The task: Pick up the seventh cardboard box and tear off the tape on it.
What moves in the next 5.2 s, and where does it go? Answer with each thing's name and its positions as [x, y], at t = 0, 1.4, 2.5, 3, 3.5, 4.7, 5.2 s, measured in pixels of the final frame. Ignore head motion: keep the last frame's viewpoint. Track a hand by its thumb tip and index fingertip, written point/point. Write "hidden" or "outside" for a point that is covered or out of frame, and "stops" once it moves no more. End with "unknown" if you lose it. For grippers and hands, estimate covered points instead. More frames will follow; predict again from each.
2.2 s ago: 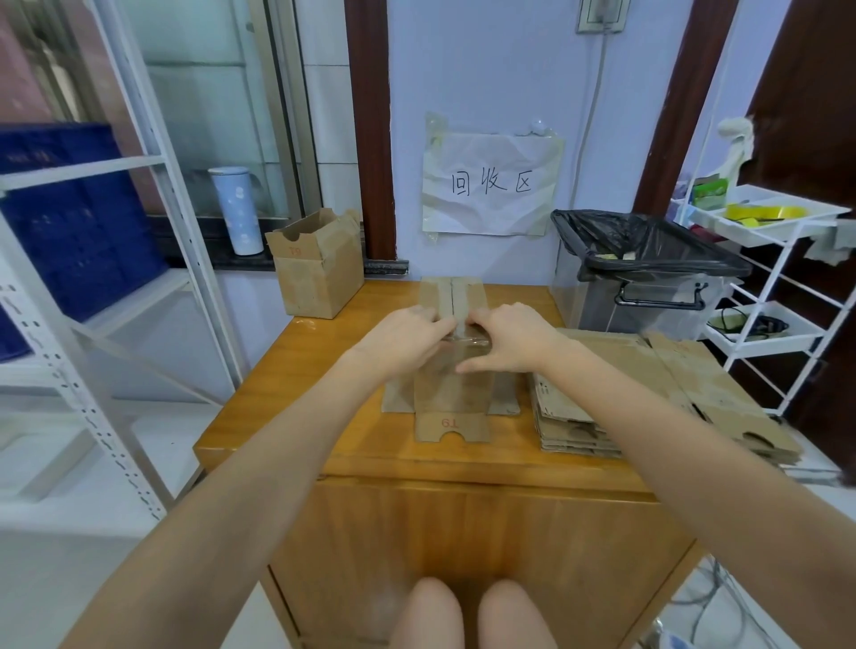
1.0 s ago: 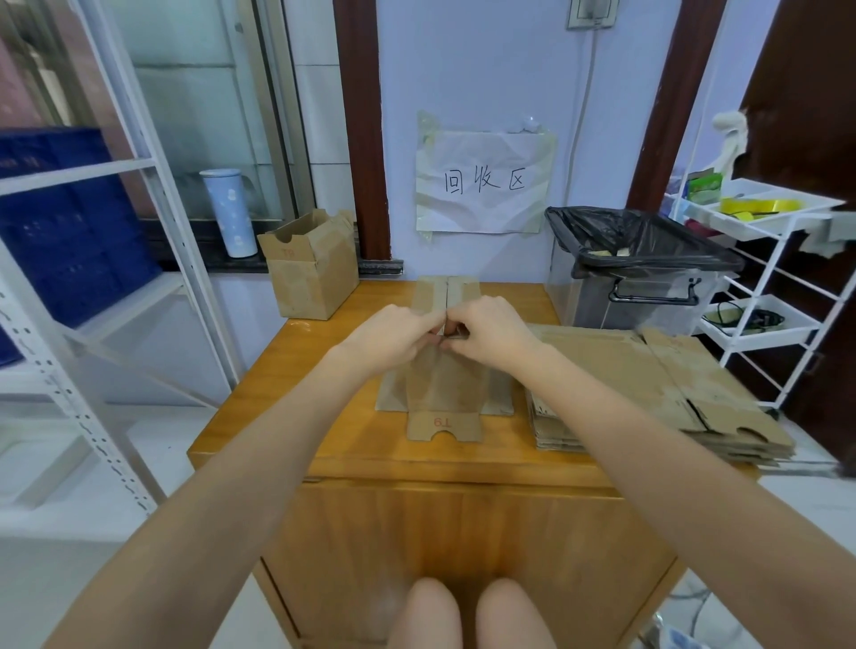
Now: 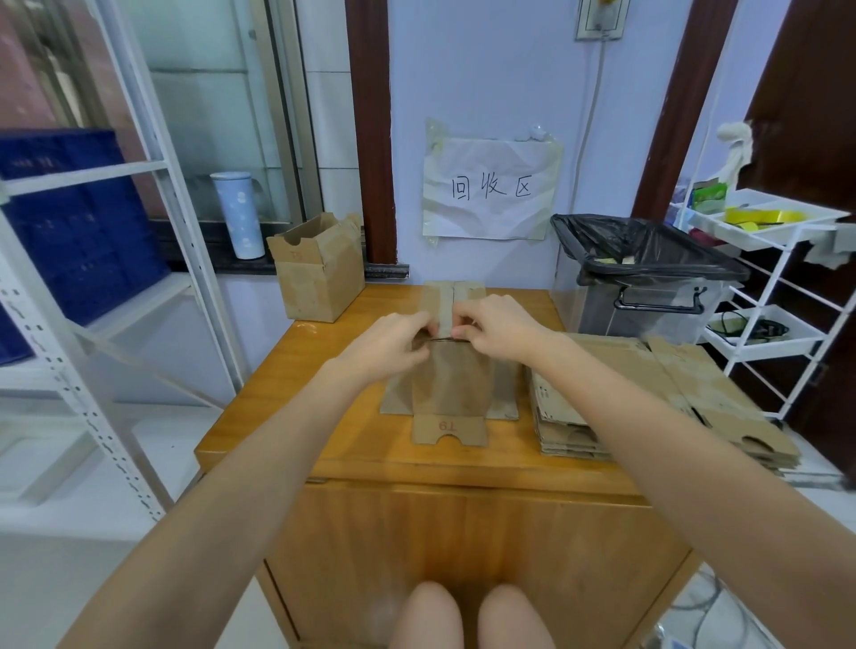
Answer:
strip of clear packing tape: [443, 322] [427, 328] [441, 300] [448, 300] [458, 310] [466, 322] [469, 327]
left hand: [425, 345]/[434, 334] [400, 330]/[394, 327] [406, 301]/[406, 295] [424, 267]/[436, 242] [466, 326]/[463, 302] [458, 315]/[459, 327] [459, 312]/[458, 320]
right hand: [453, 326]/[462, 332] [452, 332]/[460, 336] [444, 338]/[464, 340] [462, 316]/[477, 332] [469, 309]/[475, 327] [465, 364]/[477, 321] [473, 351]/[486, 337]

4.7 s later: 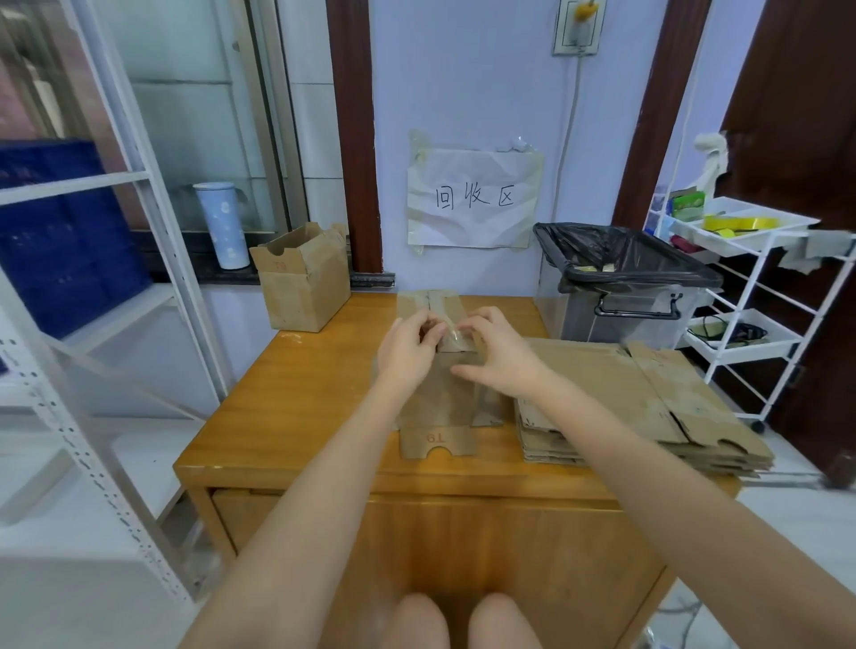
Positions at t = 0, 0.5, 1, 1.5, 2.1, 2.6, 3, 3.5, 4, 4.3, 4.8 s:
strip of clear packing tape: [448, 331] [452, 335] [454, 335] [457, 335] [458, 331] [455, 318] [444, 315] [430, 315] [433, 315] [433, 320] [442, 326]
left hand: [440, 324]/[442, 335] [441, 320]/[441, 329] [442, 321]/[443, 329] [441, 323]/[443, 331] [433, 323]/[440, 333] [428, 310]/[434, 321] [424, 307]/[428, 318] [423, 311]/[430, 318] [435, 318]/[426, 309] [437, 326]/[434, 317] [447, 328]/[433, 318]
right hand: [447, 373]/[459, 329] [456, 359]/[469, 345] [458, 375]/[467, 338] [480, 359]/[470, 336] [498, 322]/[494, 327] [492, 304]/[487, 312] [471, 291]/[467, 300] [430, 308]/[428, 323] [439, 306]/[440, 323] [436, 321]/[436, 325] [448, 330]/[453, 322]

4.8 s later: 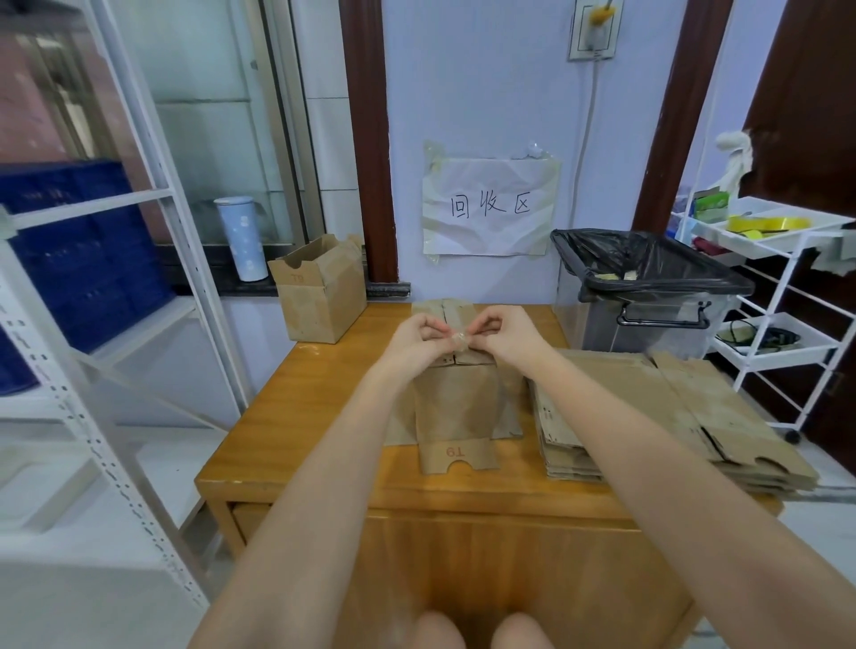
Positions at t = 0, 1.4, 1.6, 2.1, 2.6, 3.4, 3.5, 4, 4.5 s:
taped brown cardboard box: [456, 388] [456, 388] [456, 388] [453, 386] [428, 389] [398, 396] stops
strip of clear packing tape: [459, 339] [453, 337] [451, 342] [451, 337] [399, 344] [379, 339] [379, 340] [391, 345] [392, 337]
left hand: [464, 340]/[449, 330] [452, 332]/[450, 327] [458, 334]/[446, 328] [452, 343]/[438, 329] [363, 342]/[368, 339] [355, 339]/[345, 339] stops
right hand: [465, 342]/[470, 334] [451, 351]/[453, 343] [453, 354]/[458, 342] [448, 347]/[450, 340] [389, 347]/[412, 342] [373, 331]/[369, 326] [381, 332]/[366, 327] [383, 343]/[390, 339] [390, 326]/[389, 328]

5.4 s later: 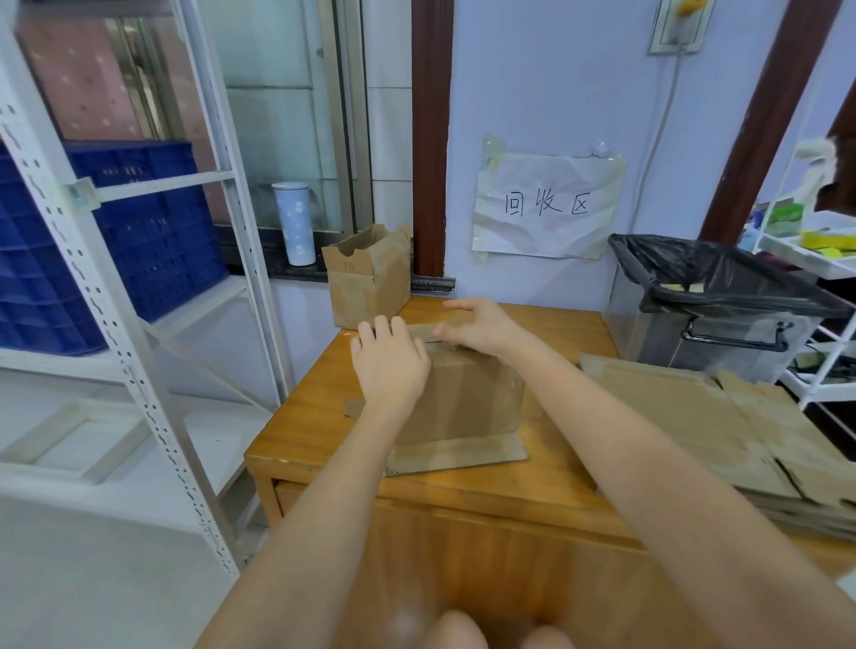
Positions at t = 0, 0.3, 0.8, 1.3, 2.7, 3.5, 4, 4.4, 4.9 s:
taped brown cardboard box: [447, 392] [447, 393] [446, 391] [463, 389] stops
strip of clear packing tape: [444, 333] [446, 336] [458, 338] [476, 333] [486, 333] [488, 335] [521, 331] [525, 330] [512, 336]
left hand: [407, 338]/[395, 340] [409, 334]/[397, 335] [409, 331]/[398, 331] [450, 328]/[450, 324] [462, 338]/[464, 322] stops
right hand: [428, 330]/[438, 313] [434, 346]/[446, 338] [449, 338]/[467, 334] [477, 335]/[484, 320] [470, 332]/[493, 332] [472, 327]/[500, 320] [512, 325]/[531, 318] [517, 315]/[515, 321] [492, 343]/[528, 323]

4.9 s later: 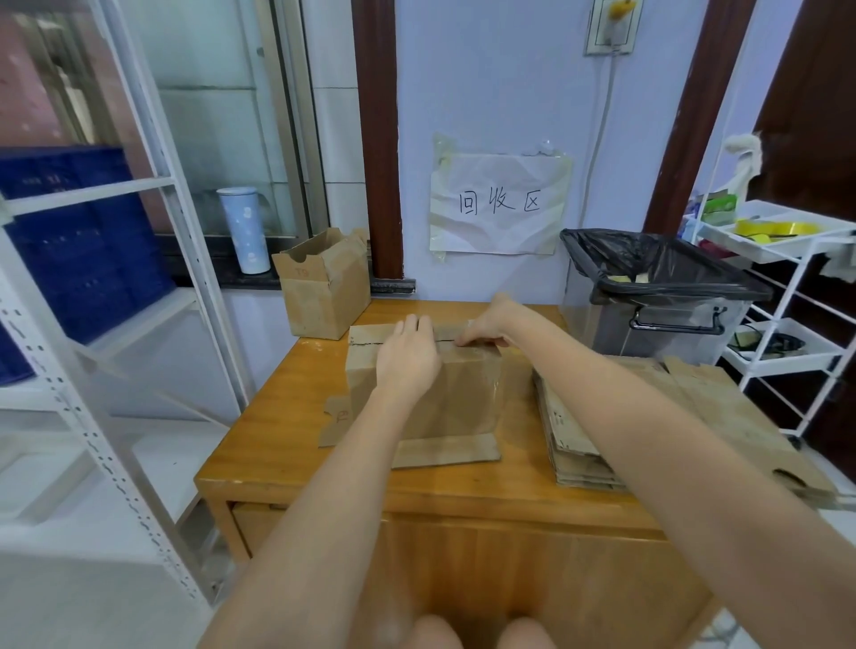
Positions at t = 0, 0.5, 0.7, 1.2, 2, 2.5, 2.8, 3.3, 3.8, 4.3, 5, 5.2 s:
taped brown cardboard box: [424, 389] [422, 389] [415, 388] [398, 406] [404, 407] [406, 406] [407, 406] [397, 404] stops
strip of clear packing tape: [468, 336] [469, 331] [468, 335] [446, 360] [451, 361] [454, 358] [463, 361] [456, 365] stops
left hand: [415, 338]/[423, 330] [419, 336]/[425, 329] [424, 329]/[423, 336] [424, 355]/[417, 348] [424, 355]/[422, 348] [430, 355]/[425, 350] [430, 354]/[427, 350] [411, 355]/[409, 353] stops
right hand: [448, 344]/[483, 322] [444, 317]/[476, 323] [507, 301]/[508, 319] [464, 344]/[449, 349] [466, 356]/[471, 363] [480, 339]/[474, 353] [488, 367]/[490, 354] [466, 359]/[461, 349] [463, 361]/[461, 351] [467, 361]/[463, 357] [474, 363]/[465, 348] [477, 384]/[474, 340]

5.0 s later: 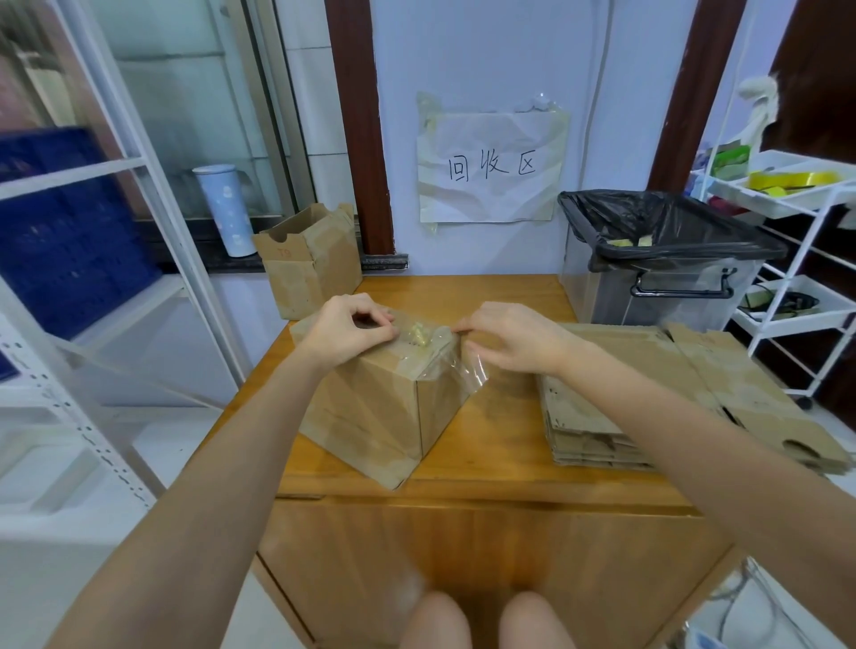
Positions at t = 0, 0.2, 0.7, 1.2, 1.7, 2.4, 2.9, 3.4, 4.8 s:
strip of clear packing tape: [445, 349] [442, 345] [443, 345] [443, 335] [443, 332] [453, 313] [464, 304] [472, 298] [448, 314]
left hand: [396, 333]/[393, 334] [396, 333]/[391, 334] [397, 333]/[394, 334] [398, 335]/[395, 336] [398, 333]/[395, 334] [406, 324]/[396, 327] [406, 319]/[413, 302] [460, 314]/[448, 312] [437, 329]/[430, 306]
right hand: [463, 340]/[454, 325] [467, 363]/[464, 316] [471, 342]/[469, 346] [470, 311]/[457, 297] [463, 314]/[458, 297] [484, 249]/[472, 238] [491, 251]/[485, 248] [498, 243]/[495, 238] [457, 283]/[457, 283]

